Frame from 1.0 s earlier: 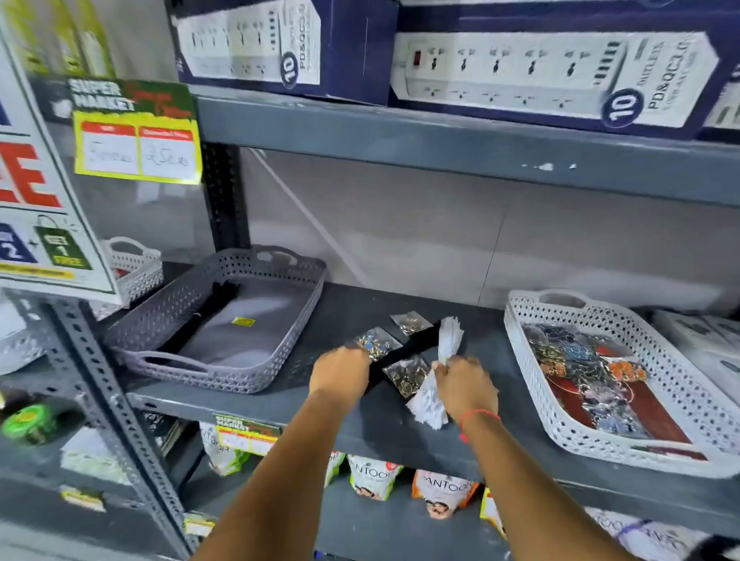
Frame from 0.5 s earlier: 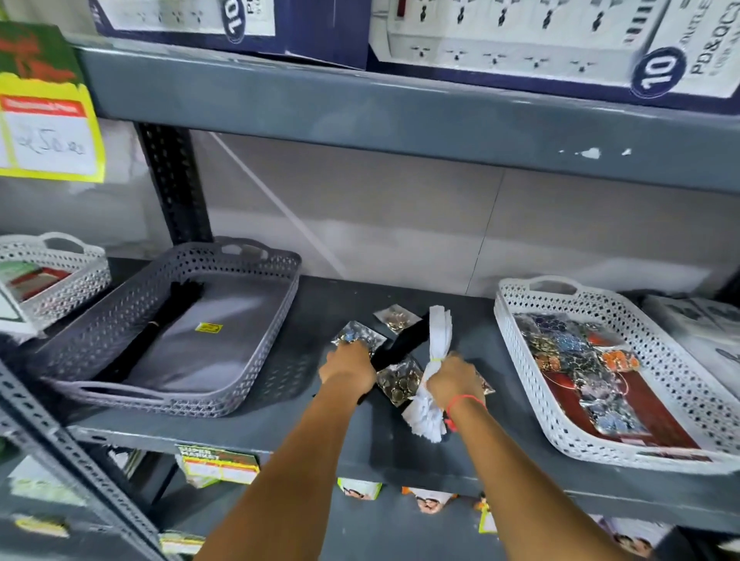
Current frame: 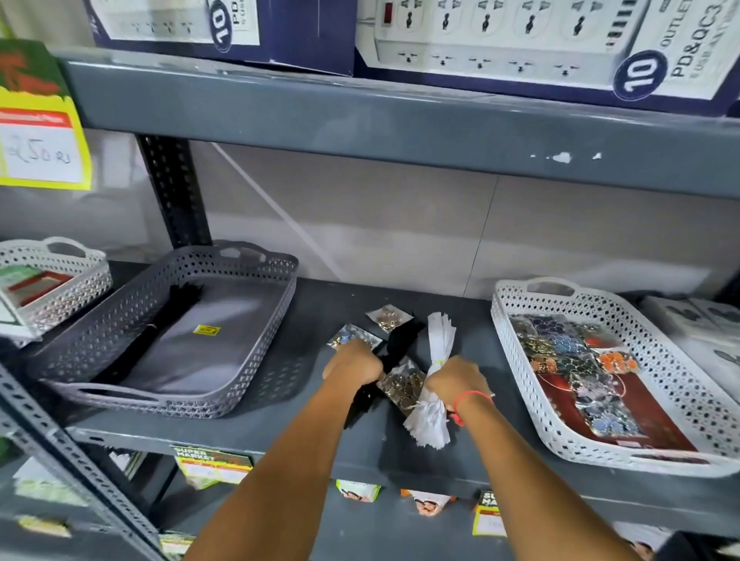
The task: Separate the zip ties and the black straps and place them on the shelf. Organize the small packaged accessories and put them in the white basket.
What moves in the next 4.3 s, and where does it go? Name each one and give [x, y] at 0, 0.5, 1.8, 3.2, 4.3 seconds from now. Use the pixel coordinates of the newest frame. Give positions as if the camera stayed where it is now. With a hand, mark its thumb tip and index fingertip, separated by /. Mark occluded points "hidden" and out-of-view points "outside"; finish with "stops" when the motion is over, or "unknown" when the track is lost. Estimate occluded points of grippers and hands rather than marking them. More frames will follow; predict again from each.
bundle of white zip ties: [435, 379] [381, 326] [314, 374] stops
bundle of black straps: [384, 364] [350, 313] [290, 373] stops
packet of blue buttons: [354, 338] [354, 338] [356, 362] [405, 431] [411, 429]
packet of copper buttons: [402, 384] [402, 384] [409, 386] [477, 447] [473, 443]
packet of gold buttons: [390, 317] [390, 317] [390, 317] [393, 313] [409, 383]
packet of silvery white buttons: [480, 386] [480, 386] [480, 386] [456, 386] [477, 391]
left hand: [375, 375]/[365, 365] [346, 316]/[342, 309] [360, 359]/[352, 348] [394, 321]/[378, 326] [402, 403]/[376, 417]
right hand: [440, 384]/[441, 381] [380, 331]/[380, 337] [421, 373]/[419, 356] [457, 392]/[468, 381] [486, 422]/[498, 424]

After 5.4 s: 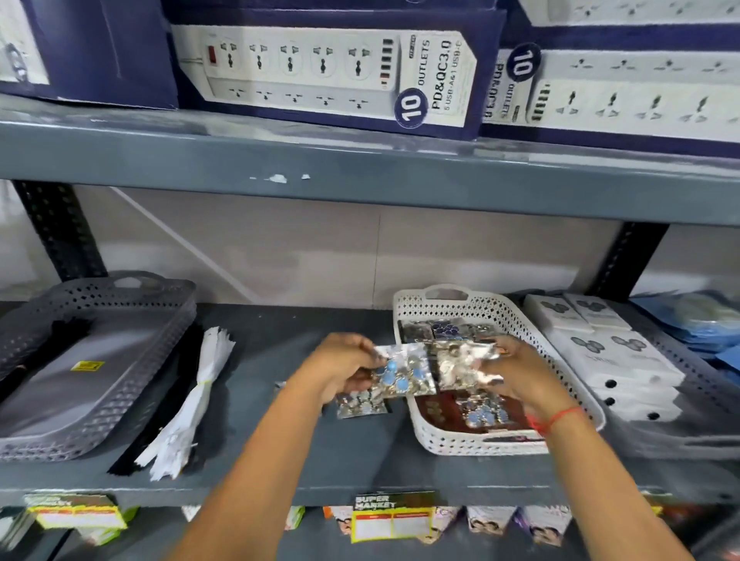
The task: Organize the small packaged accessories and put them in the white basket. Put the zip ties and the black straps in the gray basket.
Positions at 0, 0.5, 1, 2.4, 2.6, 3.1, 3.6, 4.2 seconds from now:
bundle of black straps: [169, 403] [169, 403] [169, 403] [169, 403] [169, 403] [169, 403] [169, 403] [161, 381]
packet of blue buttons: [402, 370] [440, 379] [431, 384] hidden hidden hidden hidden hidden
packet of copper buttons: [465, 364] [503, 379] [503, 383] hidden hidden hidden hidden hidden
packet of gold buttons: [294, 398] [294, 398] [294, 398] [447, 371] [460, 403] [445, 417] hidden hidden
packet of silvery white buttons: [361, 401] [361, 401] [361, 401] [507, 366] [525, 408] [525, 414] hidden hidden
left hand: [379, 363]/[379, 356] [414, 353]/[408, 332] [403, 337]/[406, 330] [418, 371]/[428, 359] [435, 375]/[430, 364] [408, 363]/[410, 354] [164, 391]/[159, 396] [160, 415]/[160, 426]
right hand: [471, 365]/[481, 340] [529, 374]/[526, 372] [520, 345]/[515, 329] [519, 371]/[514, 356] [546, 407]/[546, 403] [536, 370]/[528, 357] [252, 376]/[267, 374] [203, 407]/[215, 406]

